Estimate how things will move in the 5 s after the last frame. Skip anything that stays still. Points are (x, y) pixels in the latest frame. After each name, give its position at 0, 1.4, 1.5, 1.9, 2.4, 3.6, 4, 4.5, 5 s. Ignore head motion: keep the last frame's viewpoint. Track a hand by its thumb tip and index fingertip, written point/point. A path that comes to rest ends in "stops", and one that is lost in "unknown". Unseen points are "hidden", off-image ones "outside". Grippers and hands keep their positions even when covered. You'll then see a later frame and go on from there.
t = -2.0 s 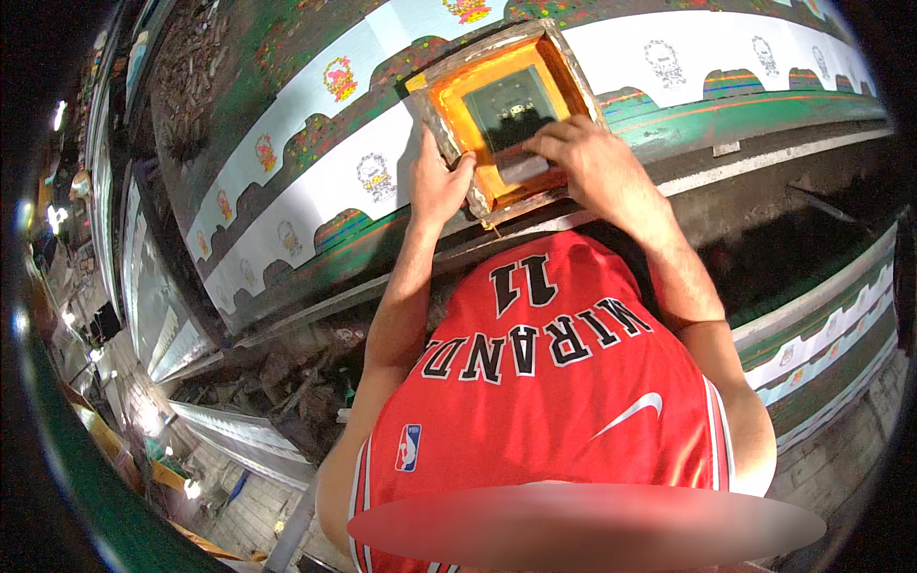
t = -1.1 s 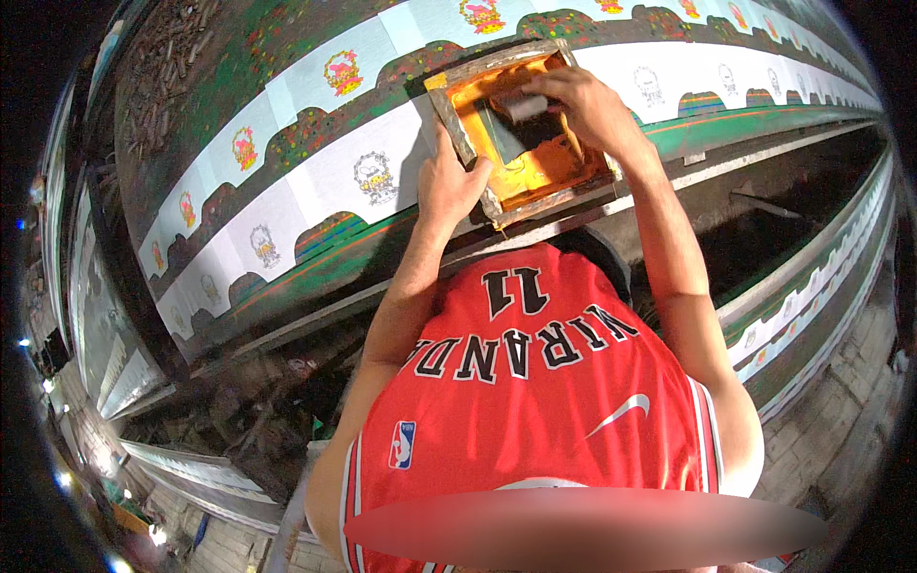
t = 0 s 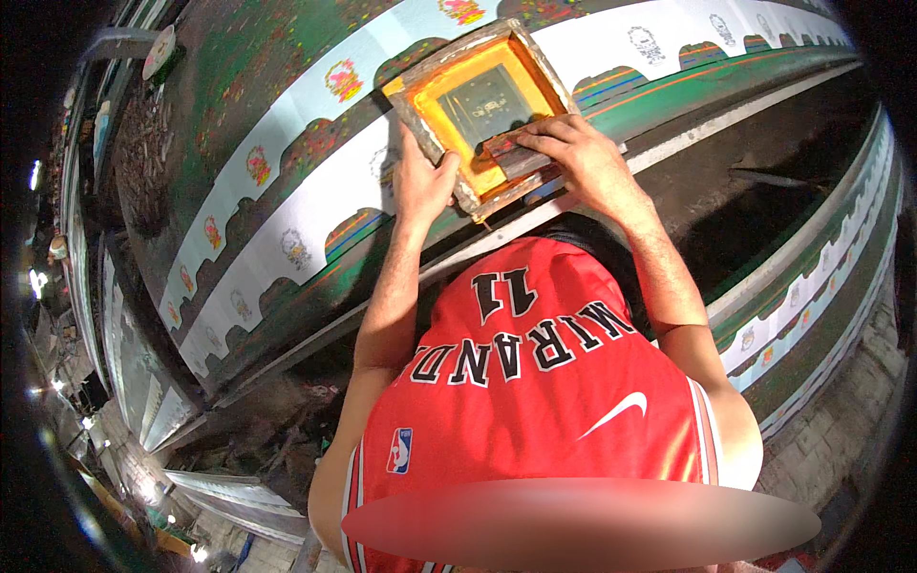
wooden screen-printing frame with yellow ink: (484, 117) (513, 121) (515, 122) (515, 124) (507, 123) (589, 82) (587, 83) (600, 78) (605, 76)
small wooden squeegee: (516, 148) (523, 147) (535, 161) (511, 77) (542, 147) (631, 106) (586, 53) (595, 47) (635, 100)
left hand: (453, 154)/(407, 115) (483, 153)/(433, 120) (485, 153)/(429, 123) (486, 151)/(429, 124) (483, 154)/(428, 125) (564, 105)/(521, 69) (561, 104)/(520, 69) (574, 99)/(519, 69) (578, 103)/(524, 75)
right hand: (554, 165)/(521, 138) (553, 143)/(519, 135) (569, 160)/(532, 153) (542, 81)/(513, 66) (578, 163)/(548, 136) (649, 112)/(629, 92) (607, 58)/(589, 44) (621, 51)/(595, 37) (660, 107)/(634, 87)

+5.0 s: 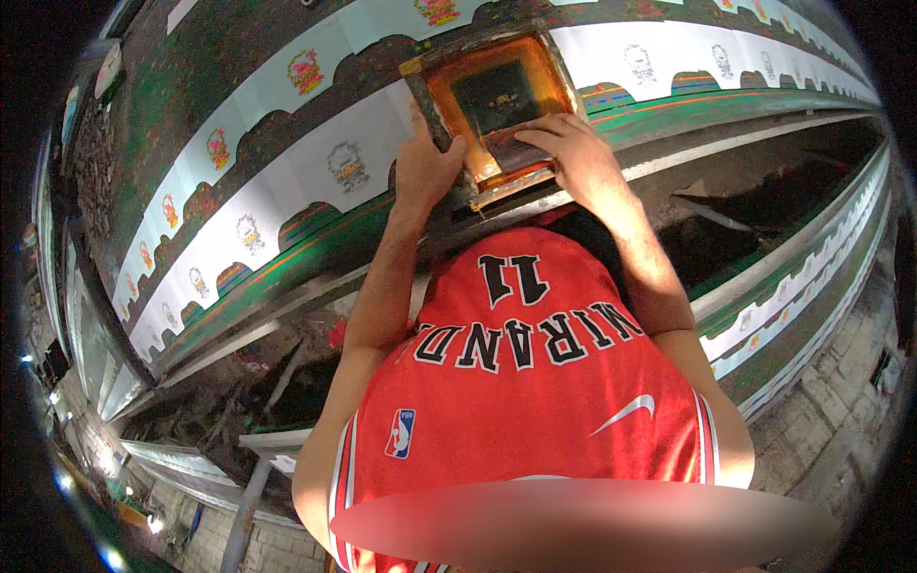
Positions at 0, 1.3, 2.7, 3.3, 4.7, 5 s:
wooden screen-printing frame with yellow ink: (494, 112) (592, 78) (604, 82) (616, 76) (674, 61) (682, 66)
small wooden squeegee: (519, 145) (627, 108) (616, 44) (647, 112) (712, 88) (706, 69)
left hand: (461, 140)/(410, 104) (570, 101)/(533, 57) (573, 89)/(531, 75) (582, 101)/(533, 61) (663, 77)/(642, 46) (667, 77)/(637, 38)
right hand: (550, 154)/(520, 130) (650, 128)/(634, 100) (636, 58)/(617, 38) (671, 129)/(650, 105) (723, 106)/(719, 91) (714, 73)/(704, 59)

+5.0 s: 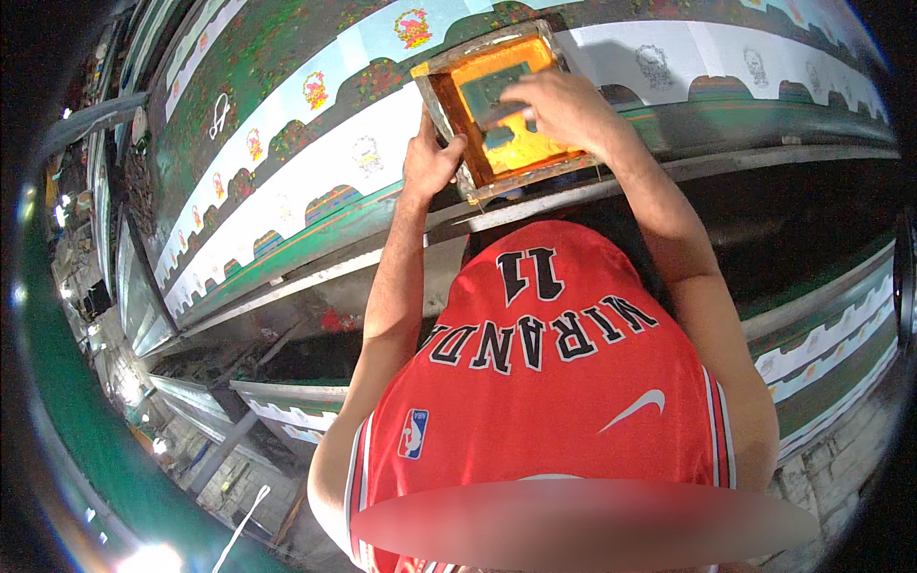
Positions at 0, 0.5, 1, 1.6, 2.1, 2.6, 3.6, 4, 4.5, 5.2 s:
wooden screen-printing frame with yellow ink: (504, 109) (503, 108) (507, 111) (520, 97) (650, 74) (648, 70) (664, 69) (663, 77) stops
small wooden squeegee: (507, 112) (524, 148) (515, 76) (550, 134) (664, 115) (655, 109) (657, 110) (650, 107) (626, 42) (649, 76)
left hand: (462, 136)/(431, 98) (471, 137)/(435, 99) (474, 139)/(435, 98) (487, 131)/(441, 88) (593, 97)/(557, 51) (582, 95)/(556, 58) (578, 80)/(602, 63) (566, 151)/(549, 135) (581, 129)/(569, 133) (604, 103)/(563, 73)
right hand: (522, 113)/(505, 98) (556, 147)/(523, 136) (542, 87)/(519, 66) (591, 151)/(557, 125) (689, 133)/(668, 104) (672, 131)/(663, 106) (674, 122)/(667, 107) (676, 125)/(661, 102) (647, 52)/(627, 34) (680, 85)/(654, 64)

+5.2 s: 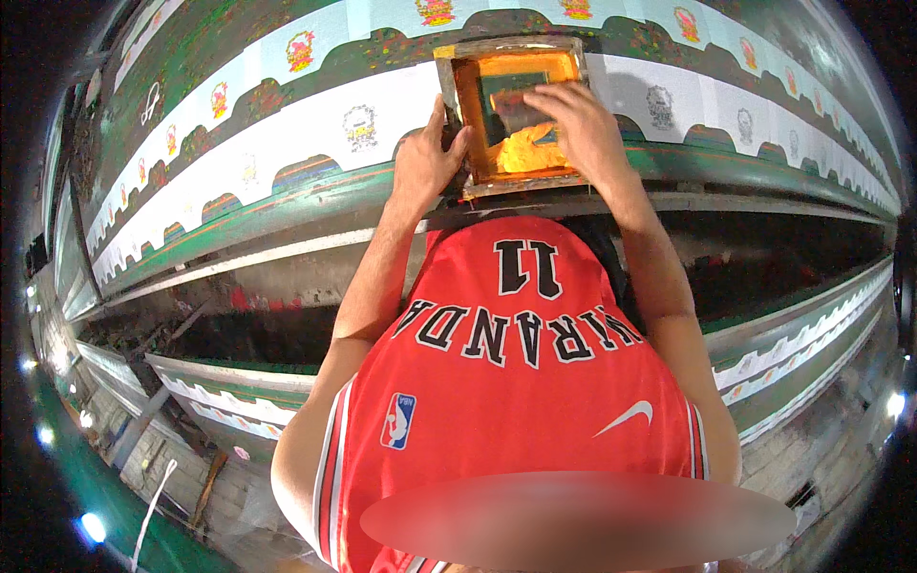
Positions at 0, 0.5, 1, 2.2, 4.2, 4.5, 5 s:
wooden screen-printing frame with yellow ink: (519, 115) (511, 114) (563, 107) (658, 120) (745, 136) (760, 140) (747, 135)
small wooden squeegee: (521, 107) (531, 142) (566, 151) (648, 140) (725, 162) (738, 160) (730, 160)
left hand: (468, 132)/(435, 98) (473, 134)/(433, 96) (501, 133)/(460, 82) (591, 123)/(560, 70) (680, 134)/(657, 78) (691, 130)/(673, 79) (692, 127)/(665, 84)
right hand: (557, 119)/(529, 96) (568, 155)/(541, 128) (597, 173)/(579, 143) (662, 146)/(651, 127) (736, 180)/(729, 156) (745, 176)/(743, 155) (738, 169)/(731, 152)

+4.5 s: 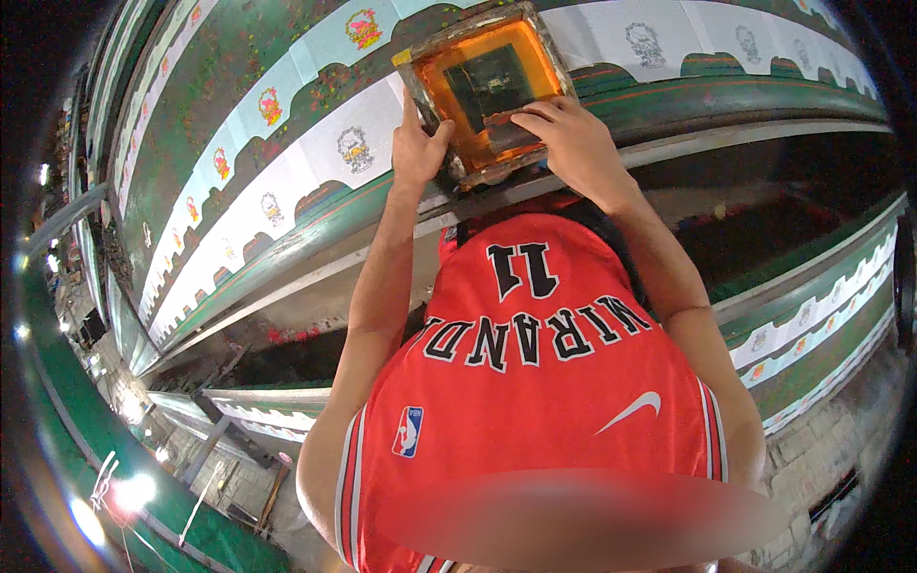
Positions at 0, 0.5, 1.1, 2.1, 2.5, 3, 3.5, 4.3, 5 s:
wooden screen-printing frame with yellow ink: (484, 93) (485, 92) (494, 94) (498, 96) (536, 76) (624, 58) (617, 60) (630, 59) (633, 58)
small wooden squeegee: (514, 126) (494, 137) (467, 67) (519, 120) (565, 111) (656, 87) (646, 106) (644, 64) (661, 87)
left hand: (450, 122)/(403, 83) (447, 119)/(405, 91) (442, 108)/(412, 88) (464, 115)/(417, 92) (496, 111)/(444, 69) (584, 81)/(535, 37) (588, 82)/(540, 37) stops
right hand: (546, 140)/(519, 115) (520, 139)/(494, 124) (488, 73)/(466, 62) (555, 127)/(522, 106) (602, 125)/(571, 100) (681, 104)/(662, 79) (664, 107)/(645, 87) (672, 72)/(649, 54) (691, 104)/(665, 78)

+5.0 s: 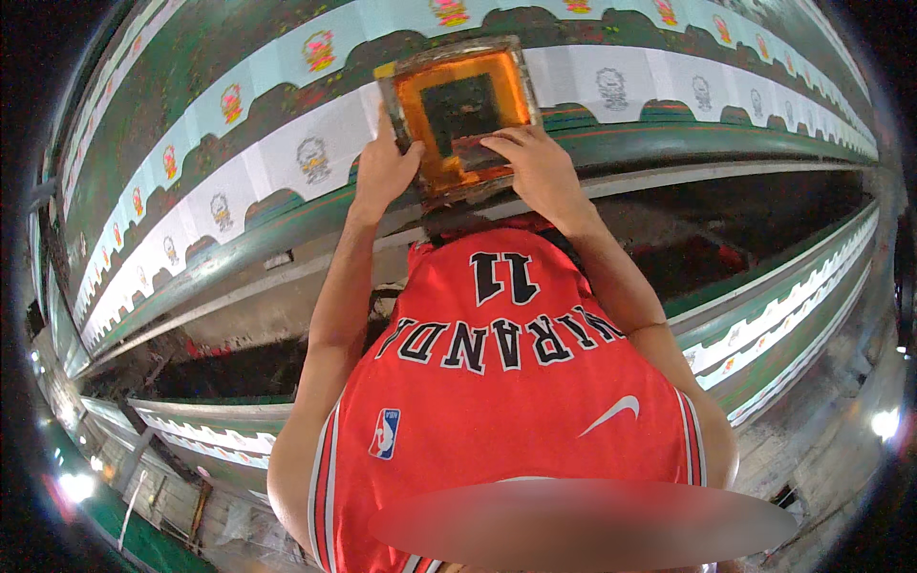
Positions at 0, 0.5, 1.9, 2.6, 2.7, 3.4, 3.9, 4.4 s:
wooden screen-printing frame with yellow ink: (460, 117) (592, 98) (593, 99) (601, 100) (598, 99) (684, 99) (670, 95) (677, 100)
small wooden squeegee: (483, 148) (615, 130) (609, 123) (620, 131) (619, 132) (703, 130) (694, 128) (685, 72)
left hand: (419, 145)/(376, 101) (552, 117)/(513, 64) (560, 114)/(517, 67) (559, 117)/(519, 68) (558, 117)/(519, 67) (654, 111)/(624, 62) stops
right hand: (519, 163)/(488, 138) (640, 147)/(624, 122) (632, 130)/(612, 113) (645, 147)/(628, 122) (644, 149)/(626, 124) (715, 147)/(709, 125) (704, 145)/(697, 123) (695, 84)/(686, 67)

